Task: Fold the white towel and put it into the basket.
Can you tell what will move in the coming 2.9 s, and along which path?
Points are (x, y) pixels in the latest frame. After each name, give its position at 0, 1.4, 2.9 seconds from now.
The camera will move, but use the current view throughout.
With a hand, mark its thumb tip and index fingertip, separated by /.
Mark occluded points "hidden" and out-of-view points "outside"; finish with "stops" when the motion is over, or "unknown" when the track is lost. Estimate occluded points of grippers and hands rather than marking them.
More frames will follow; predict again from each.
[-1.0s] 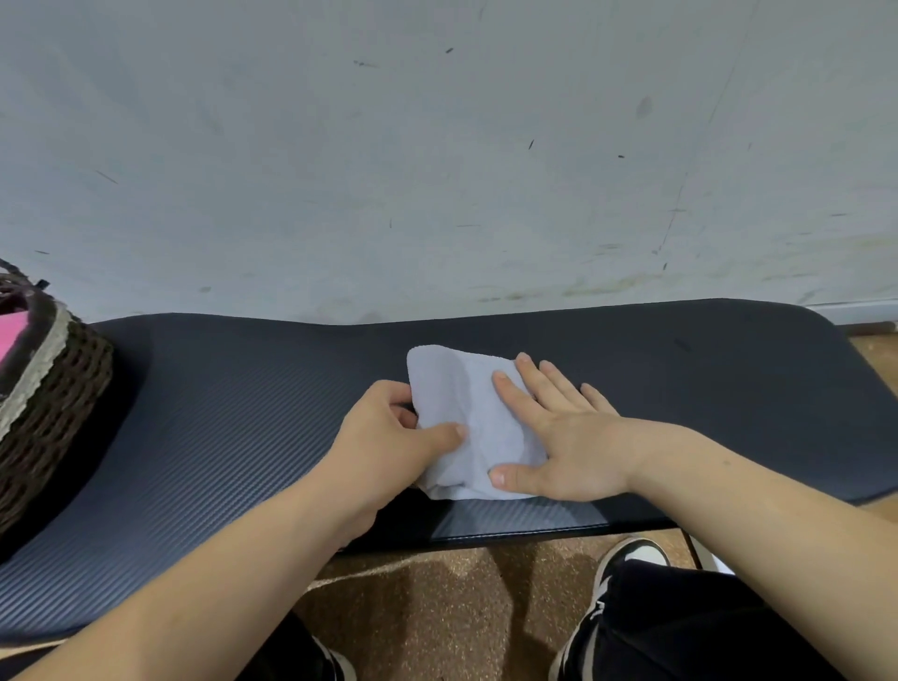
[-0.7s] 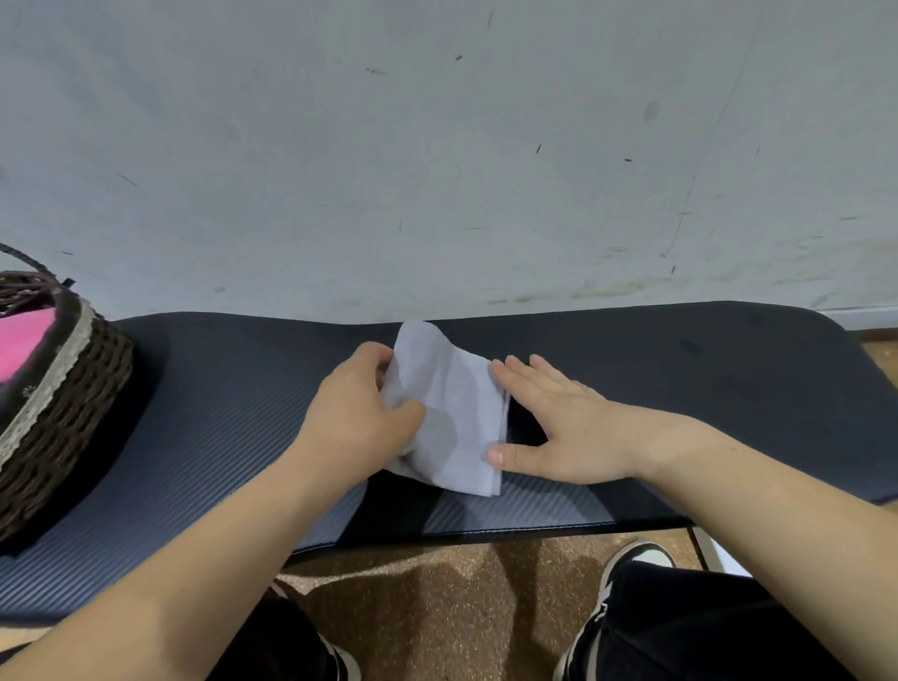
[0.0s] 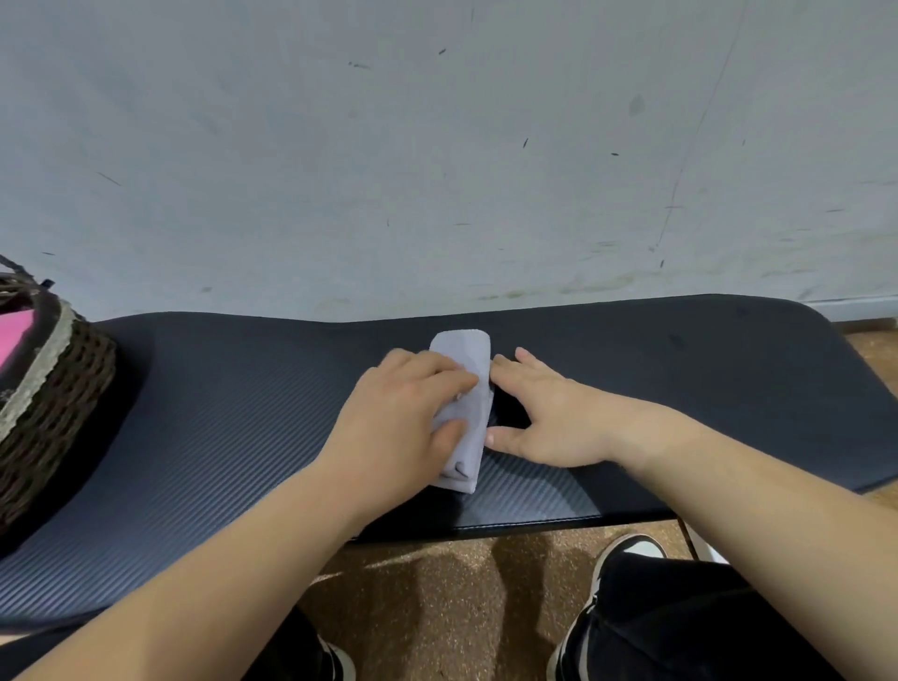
white towel: (462, 407) (269, 411) outside
left hand: (457, 424)/(466, 381) (203, 465)/(198, 393) outside
right hand: (481, 433)/(469, 366) (321, 405)/(328, 374) outside

